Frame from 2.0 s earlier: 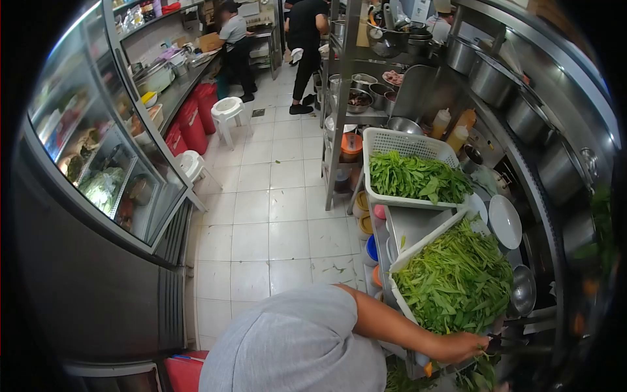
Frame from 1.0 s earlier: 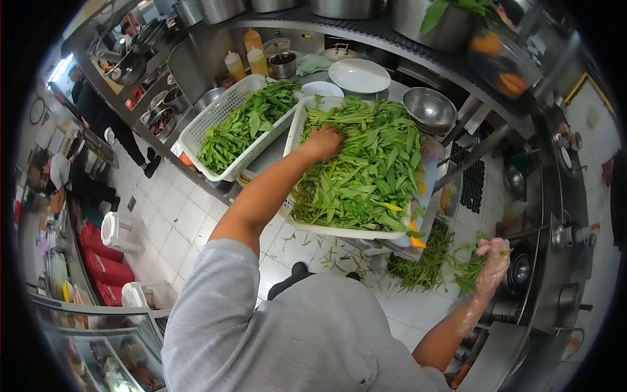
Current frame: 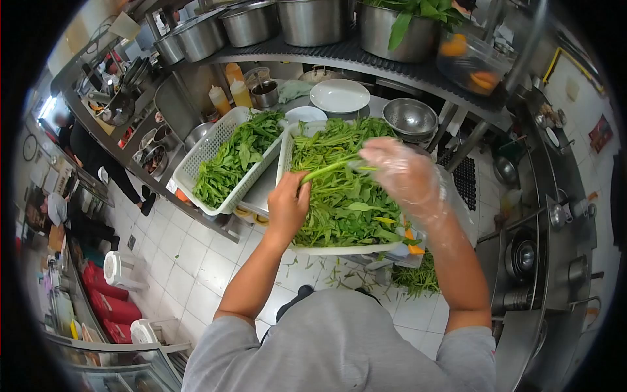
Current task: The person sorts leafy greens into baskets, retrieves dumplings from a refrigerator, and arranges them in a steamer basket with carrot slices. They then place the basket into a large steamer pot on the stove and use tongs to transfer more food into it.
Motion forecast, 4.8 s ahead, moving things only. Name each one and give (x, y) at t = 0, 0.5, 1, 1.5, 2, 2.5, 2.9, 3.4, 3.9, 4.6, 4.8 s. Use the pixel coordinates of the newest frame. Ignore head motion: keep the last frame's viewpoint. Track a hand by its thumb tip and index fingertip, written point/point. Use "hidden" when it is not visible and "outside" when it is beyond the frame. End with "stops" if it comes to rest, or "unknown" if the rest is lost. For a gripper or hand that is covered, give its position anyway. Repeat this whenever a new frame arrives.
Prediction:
bunch of leafy green tops: (456, 236) (457, 198) (455, 159) (411, 193) (408, 178) (435, 189) (390, 252) (393, 198) (413, 200) (380, 237) (387, 241)
handful of thick green stalks: (323, 171) (330, 177) (300, 178) (314, 188) (305, 197) (330, 215) (319, 207) (304, 206) (305, 201) (322, 215) (318, 215)
left hand: (308, 180)/(306, 171) (326, 187)/(325, 180) (301, 185)/(304, 191) (323, 196)/(320, 197) (317, 204)/(315, 202) (330, 229)/(324, 216) (326, 215)/(323, 212) (311, 209)/(316, 213) (309, 203)/(314, 206) (330, 225)/(329, 221) (328, 225)/(326, 220)
right hand: (375, 163)/(371, 152) (341, 162)/(351, 164) (498, 123)/(490, 119) (345, 191)/(342, 182) (416, 140)/(409, 141) (472, 158)/(466, 155) (359, 216)/(357, 207) (397, 157)/(392, 157) (408, 179)/(407, 173) (346, 221)/(344, 214) (392, 213)/(388, 211)

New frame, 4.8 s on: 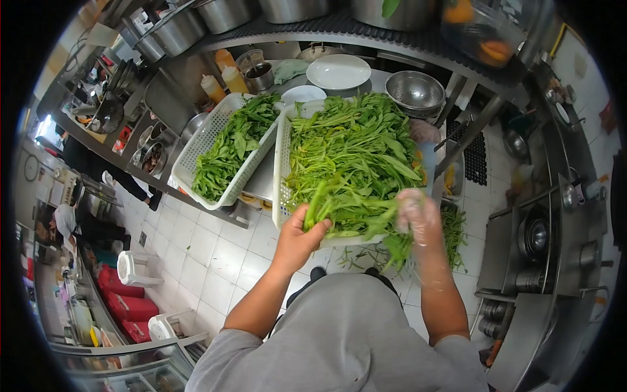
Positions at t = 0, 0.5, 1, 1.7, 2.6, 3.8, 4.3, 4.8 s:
bunch of leafy green tops: (394, 233) (414, 244) (421, 242) (443, 187) (518, 276) (399, 258) (370, 262) hidden
left hand: (328, 218)/(326, 212) (438, 173)/(438, 152) (315, 142)/(313, 139) (352, 181)/(350, 171) (319, 162)/(328, 151) (277, 167)/(287, 167) (341, 237)/(342, 232) (313, 199)/(311, 191)
right hand: (398, 203)/(394, 200) (418, 213)/(411, 205) (462, 196)/(453, 191) (378, 180)/(370, 171) (562, 252)/(561, 243) (388, 217)/(387, 210) (351, 236)/(346, 229) (422, 186)/(420, 174)

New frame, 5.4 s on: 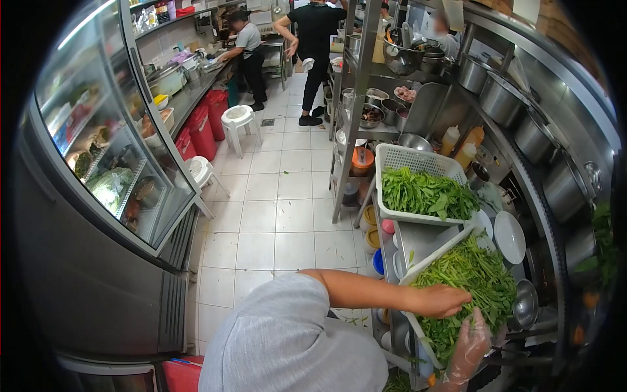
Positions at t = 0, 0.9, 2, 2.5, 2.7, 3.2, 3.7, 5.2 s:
bunch of leafy green tops: hidden (456, 363) outside (484, 374) (496, 366) (510, 372) (510, 374) (476, 386)
long leafy green stems: hidden hidden (483, 305) (489, 306) (483, 304) (473, 294) hidden hidden
left hand: (457, 307)/(464, 298) (470, 302)/(486, 290) (475, 286)/(484, 282) (486, 292)/(475, 298) (484, 301)/(469, 305) (471, 290)/(472, 294) (464, 390)/(472, 390) (479, 351)/(486, 349)
right hand: (469, 322)/(476, 313) (478, 332)/(477, 334) outside (489, 346)/(499, 338) (487, 322)/(489, 315) (552, 357)/(549, 349) (545, 345)/(541, 342) (517, 384)/(513, 378)

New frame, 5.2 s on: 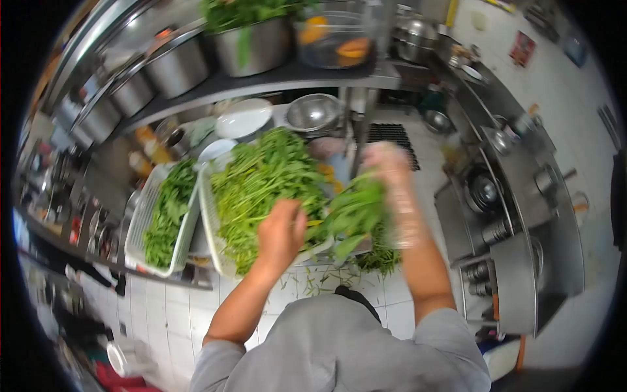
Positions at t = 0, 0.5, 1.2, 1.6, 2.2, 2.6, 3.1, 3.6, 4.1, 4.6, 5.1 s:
bunch of leafy green tops: (358, 211) (459, 246) (378, 188) (356, 197) (445, 212) (443, 246) (388, 243) (348, 246) (330, 228) (359, 172) (399, 201)
long leafy green stems: hidden hidden hidden hidden hidden (250, 194) (237, 177) (246, 196) (232, 195) (263, 221) (322, 218)
left hand: (303, 213)/(302, 204) (300, 207)/(300, 196) (284, 218)/(282, 212) (282, 217)/(281, 213) (361, 194)/(362, 181) (253, 208)/(249, 201) (225, 191)/(227, 190) (233, 210)/(242, 212) (219, 220)/(223, 214) (248, 233)/(249, 230) (310, 225)/(310, 226)
right hand: (377, 149)/(370, 151) (488, 199)/(482, 199) (312, 198)/(308, 195) (306, 204)/(306, 203) (463, 165)/(458, 159) (464, 196)/(459, 198) (393, 190)/(388, 189) (328, 206)/(323, 207) (288, 196)/(291, 182) (287, 209)/(280, 203) (413, 139)/(409, 145)

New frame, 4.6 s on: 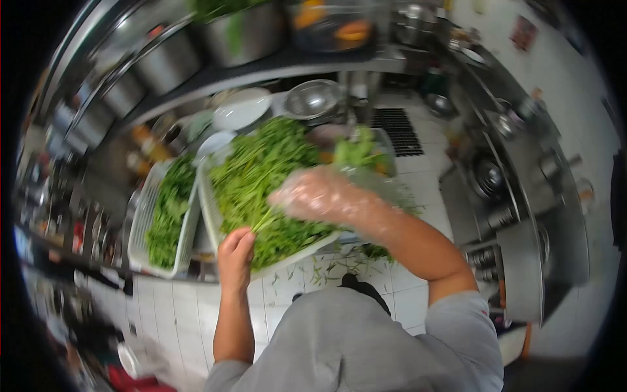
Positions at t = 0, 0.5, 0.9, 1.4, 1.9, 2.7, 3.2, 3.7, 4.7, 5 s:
small round white plate: (216, 145) (216, 145) (216, 145) (216, 145) (216, 145) (216, 145) (216, 145) (215, 136) (438, 268) (477, 272)
bunch of leafy green tops: (364, 162) (407, 191) (472, 186) (254, 197) (158, 246) (162, 236) (162, 236) (162, 236) hidden hidden
long leafy green stems: (265, 218) (327, 212) hidden hidden hidden hidden hidden hidden hidden hidden
left hand: (250, 231)/(251, 227) (314, 220)/(315, 221) (393, 209)/(391, 195) (314, 250)/(312, 239) (195, 316)/(199, 312) (204, 303)/(203, 299) (211, 301)/(209, 297) (214, 300)/(212, 296) (358, 295)/(355, 291) (415, 259)/(410, 257)
right hand: (290, 205)/(282, 198) (422, 127)/(418, 132) (489, 124)/(481, 127) (182, 154)/(199, 155) (139, 227)/(143, 221) (223, 138)/(231, 137) (235, 148)/(240, 144) (212, 123)/(219, 119) (463, 263)/(458, 253) (496, 273)/(492, 266)

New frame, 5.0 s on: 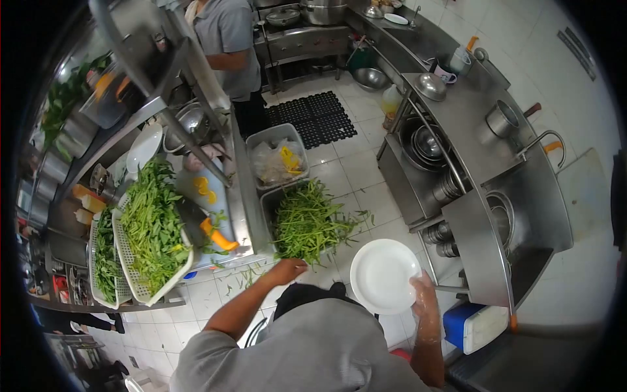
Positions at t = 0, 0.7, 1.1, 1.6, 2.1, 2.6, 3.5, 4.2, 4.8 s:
small round white plate: (386, 276) (399, 120) (389, 43) (396, 19) (399, 17) (398, 16) hidden (396, 16) (396, 16)
left hand: (304, 268)/(303, 265) (323, 185)/(326, 183) (347, 98)/(345, 103) (302, 117)/(302, 121) (308, 94)/(308, 98) (301, 100)/(300, 105) (304, 115)/(303, 121) (358, 255)/(355, 261) (241, 169)/(232, 170)
right hand: (411, 277)/(409, 265) (419, 125)/(415, 124) (404, 51)/(401, 53) (403, 25)/(403, 28) (405, 20)/(406, 23) (402, 19)/(402, 21) (370, 32)/(367, 36) (341, 85)/(339, 87) (384, 161)/(383, 163)

